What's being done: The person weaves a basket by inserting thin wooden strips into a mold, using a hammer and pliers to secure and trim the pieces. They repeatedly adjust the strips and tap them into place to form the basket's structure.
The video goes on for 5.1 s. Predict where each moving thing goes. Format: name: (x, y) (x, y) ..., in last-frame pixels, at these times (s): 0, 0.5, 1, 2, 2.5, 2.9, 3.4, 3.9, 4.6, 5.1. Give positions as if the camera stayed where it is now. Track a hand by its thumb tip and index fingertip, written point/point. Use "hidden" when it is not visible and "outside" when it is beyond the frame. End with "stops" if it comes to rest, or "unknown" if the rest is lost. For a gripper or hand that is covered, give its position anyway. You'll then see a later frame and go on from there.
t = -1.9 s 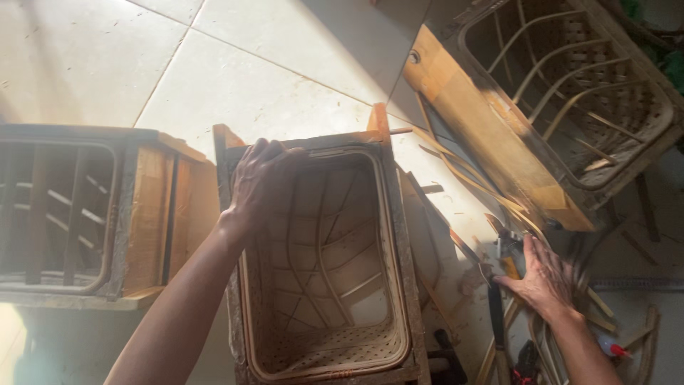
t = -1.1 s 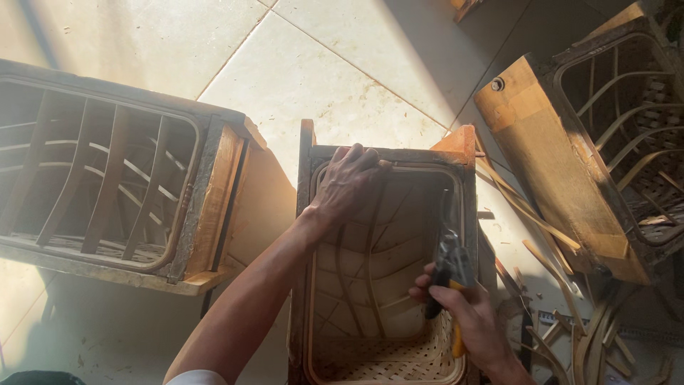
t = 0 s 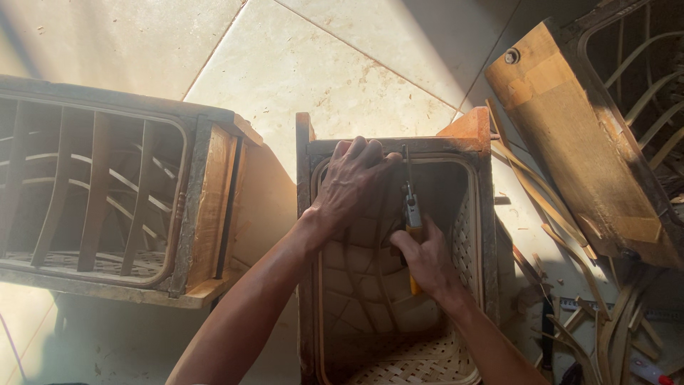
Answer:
wooden mold with woven basket: (395, 267) (395, 267) (395, 267) (395, 267) (395, 267) (395, 267) (395, 267) (395, 267) (402, 250) (396, 252)
yellow-handled pruning shears: (413, 219) (409, 220) (558, 272) (561, 288) stops
left hand: (387, 172)/(397, 157) (372, 172)/(391, 158) (370, 181)/(400, 165) (379, 188)/(393, 167) (381, 199)/(397, 181) (382, 196)/(393, 182) (374, 179)/(383, 177) (374, 178)/(385, 174) (393, 151)/(395, 156) (388, 150)/(387, 160)
right hand: (396, 234)/(399, 228) (391, 235)/(398, 245) (537, 289)/(568, 279) (403, 168)/(399, 168) (408, 174)/(405, 174) (405, 174)/(404, 176) (434, 183)/(440, 172) (451, 181)/(461, 155) (471, 297)/(492, 254) (471, 356)/(476, 358)

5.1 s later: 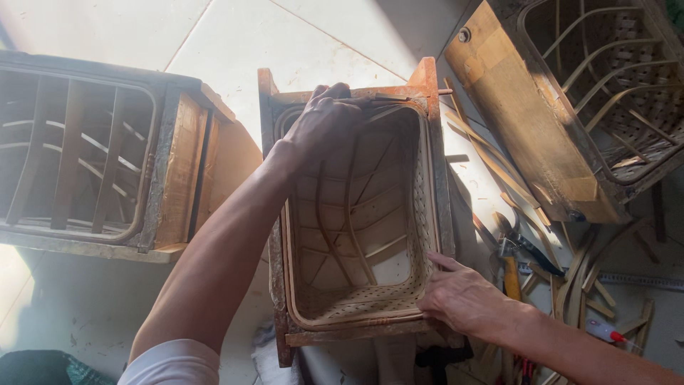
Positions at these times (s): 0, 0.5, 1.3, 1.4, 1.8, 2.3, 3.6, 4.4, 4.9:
wooden mold with woven basket: (358, 214) (354, 237) (352, 235) (356, 235) (355, 234) (356, 233) (360, 228) (358, 230) (355, 242)
ball-peen hammer: hidden hidden outside (532, 342) (521, 335) (501, 330) (431, 377) (460, 375) (509, 286)
left hand: (353, 123)/(353, 133) (337, 150)/(349, 149) (359, 138)/(363, 143) (359, 136)/(362, 144) (354, 137)/(351, 151) (354, 136)/(356, 147) (355, 133)/(349, 145) (353, 130)/(357, 138) (330, 146)/(343, 150)
right hand: (434, 315)/(438, 317) (467, 334)/(469, 322) (521, 376)/(530, 353) (519, 355)/(527, 330) (465, 321)/(477, 311) (449, 321)/(456, 305) outside/(401, 354) (461, 379)/(447, 341) (493, 285)/(492, 276)

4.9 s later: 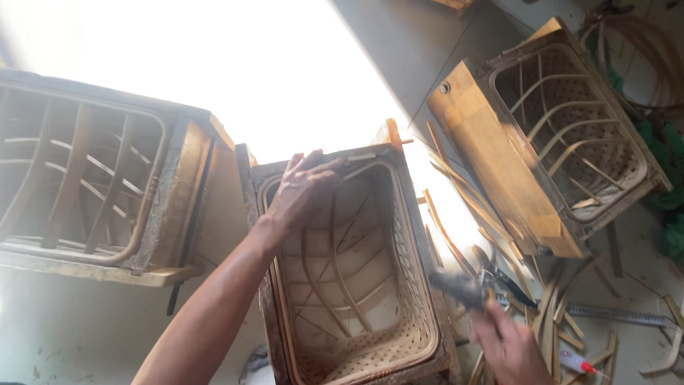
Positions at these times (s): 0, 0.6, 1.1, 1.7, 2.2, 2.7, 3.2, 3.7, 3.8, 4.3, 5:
wooden mold with woven basket: (347, 269) (348, 258) (349, 260) (352, 254) (356, 253) (356, 251) (352, 260) (345, 261) (346, 259) (342, 268) (345, 274)
ball-peen hammer: (486, 315) (432, 193) (457, 206) (456, 244) (451, 259) stops
left hand: (325, 180)/(337, 184) (328, 199)/(334, 190) (328, 189)/(338, 184) (322, 188)/(338, 181) (334, 196)/(344, 184) (338, 202)/(340, 196) (329, 207)/(340, 195) (318, 213)/(324, 201) (317, 210)/(323, 201) (312, 212)/(318, 201) (309, 208)/(315, 199)
right hand: (472, 315)/(471, 306) (417, 183)/(417, 174) (441, 190)/(442, 190) (436, 227)/(453, 222) (330, 253)/(325, 250) (285, 216)/(285, 213) (291, 227)/(292, 224) (270, 281)/(264, 276) (267, 282)/(262, 277) (260, 274)/(258, 267) (233, 303)/(250, 286)

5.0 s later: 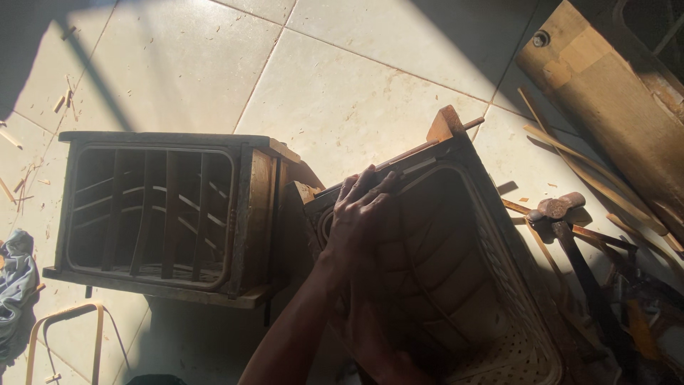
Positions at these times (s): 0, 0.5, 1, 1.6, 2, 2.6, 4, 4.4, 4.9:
wooden mold with woven basket: (433, 278) (435, 279) (431, 279) (425, 283) (427, 283) (435, 290) (426, 273) (422, 287) (426, 286)
thin curved bamboo strip: (582, 173) (582, 173) (582, 173) (582, 173) (582, 173) (582, 173) (602, 146) (540, 232) (502, 254)
left hand: (384, 208)/(389, 197) (383, 203)/(390, 196) (379, 210)/(390, 195) (374, 209)/(384, 197) (370, 210)/(387, 178) (382, 200)/(396, 181) (381, 191)/(379, 174) (382, 189)/(388, 172) (384, 188)/(391, 170)
right hand: (320, 309)/(335, 288) (351, 290)/(364, 276) (492, 228)/(468, 216) (482, 239)/(445, 240) (484, 243)/(454, 235) (493, 249)/(462, 246) (572, 120)/(577, 102) (480, 179)/(478, 127) (460, 182)/(454, 152)

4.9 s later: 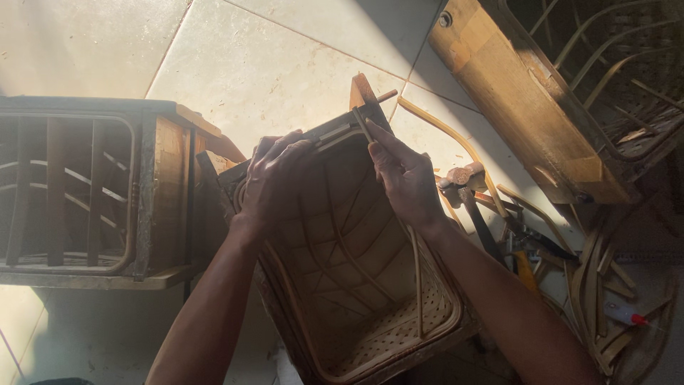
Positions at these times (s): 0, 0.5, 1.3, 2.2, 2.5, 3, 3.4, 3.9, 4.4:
wooden mold with woven basket: (347, 251) (347, 251) (360, 251) (356, 252) (345, 255) (363, 247) (363, 247) (372, 241) (361, 260)
wooden mold with bamboo braces: (80, 192) (80, 192) (80, 192) (80, 192) (80, 192) (80, 192) (47, 192) outside outside
ball-peen hammer: (481, 225) (481, 225) (481, 225) (481, 225) (481, 225) (481, 225) (466, 207) (471, 194) hidden
thin curved bamboo strip: (408, 214) (401, 219) (403, 228) (400, 211) stops
left hand: (306, 160)/(311, 143) (301, 162)/(308, 138) (309, 168)/(326, 144) (261, 163)/(266, 138) (259, 164)/(257, 164) (183, 220)/(115, 204) (64, 232)/(31, 279) (232, 186)/(185, 138) (248, 246)/(231, 240)
right hand: (369, 149)/(365, 123) (355, 162)/(347, 140) (344, 179)/(335, 161) (392, 257)/(396, 216) (471, 323)/(483, 287) (514, 236)/(512, 222) (460, 213)/(473, 201) (464, 199)/(481, 188) (583, 170)/(533, 171)

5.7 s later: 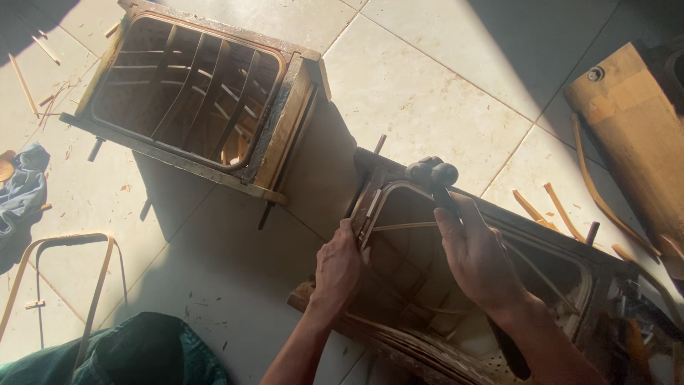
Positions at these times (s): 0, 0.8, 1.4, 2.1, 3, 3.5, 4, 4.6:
wooden mold with woven basket: (465, 283) (471, 280) (468, 286) (473, 277) (413, 267) (396, 275) (399, 273) (399, 282)
ball-peen hammer: (462, 235) (458, 223) (441, 226) (402, 302) outside outside outside hidden
left hand: (368, 248)/(351, 226) (370, 252)/(352, 229) (375, 242)/(351, 210) (294, 286)/(296, 266) outside/(453, 350) outside/(445, 371) (419, 341)/(405, 336) (483, 283)/(513, 264)
right hand: (439, 217)/(436, 205) (429, 192)/(432, 188) (418, 207)/(422, 193) (380, 302)/(377, 271) outside/(608, 381) outside outside outside

